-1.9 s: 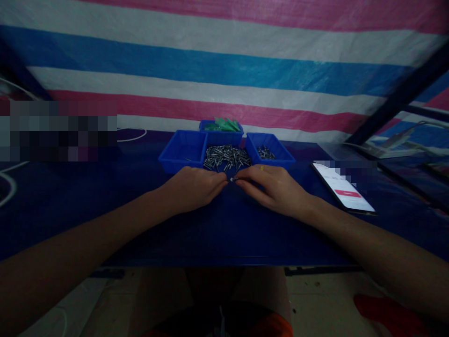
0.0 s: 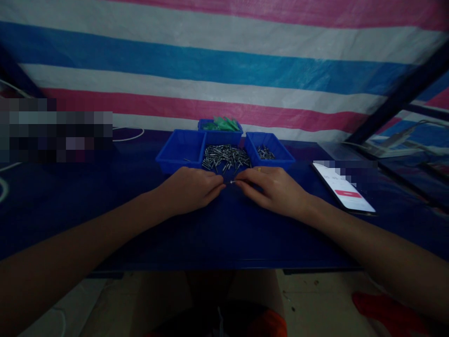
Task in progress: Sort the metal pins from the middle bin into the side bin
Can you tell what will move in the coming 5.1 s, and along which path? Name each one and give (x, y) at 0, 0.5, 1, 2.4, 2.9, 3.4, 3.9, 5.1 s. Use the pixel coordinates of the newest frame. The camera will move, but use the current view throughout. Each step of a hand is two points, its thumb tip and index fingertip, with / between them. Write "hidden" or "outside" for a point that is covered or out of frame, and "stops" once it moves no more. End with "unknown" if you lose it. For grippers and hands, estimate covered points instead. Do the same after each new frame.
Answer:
small metal pin: (232, 182) (230, 182) (231, 181) (250, 160) hidden hidden hidden hidden
small metal pin: hidden hidden hidden (247, 179) (247, 179) (236, 182) (229, 191) (229, 193)
left hand: (222, 187)/(214, 190) (222, 188)/(214, 191) (219, 186)/(212, 188) (219, 183)/(210, 185) (217, 186)/(212, 184) (220, 189)/(215, 189) (224, 195)/(220, 191) (223, 199)/(220, 197)
right hand: (239, 187)/(236, 185) (239, 186)/(235, 184) (240, 184)/(238, 183) (254, 164)/(254, 162) (252, 171)/(246, 165) (248, 187)/(236, 182) (241, 194)/(234, 194) (240, 194)/(236, 194)

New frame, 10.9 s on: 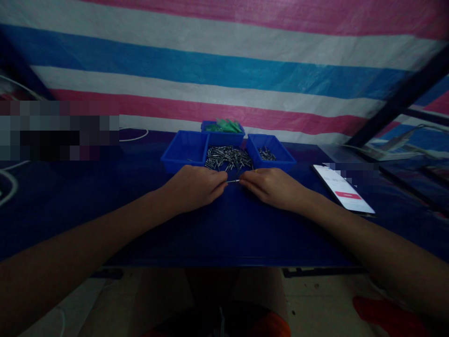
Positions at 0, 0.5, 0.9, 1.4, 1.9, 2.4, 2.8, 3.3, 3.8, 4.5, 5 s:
small metal pin: (234, 181) (234, 182) (234, 182) (234, 181) (232, 177) (256, 150) hidden hidden hidden hidden hidden
right hand: (242, 184)/(242, 187) (240, 186)/(241, 189) (242, 185)/(240, 185) (242, 184)/(240, 184) (240, 191)/(238, 184) (256, 163)/(256, 160) (259, 163)/(260, 157) (241, 189)/(233, 179) (240, 189)/(233, 179) (245, 185)/(237, 181) (249, 182)/(240, 180)

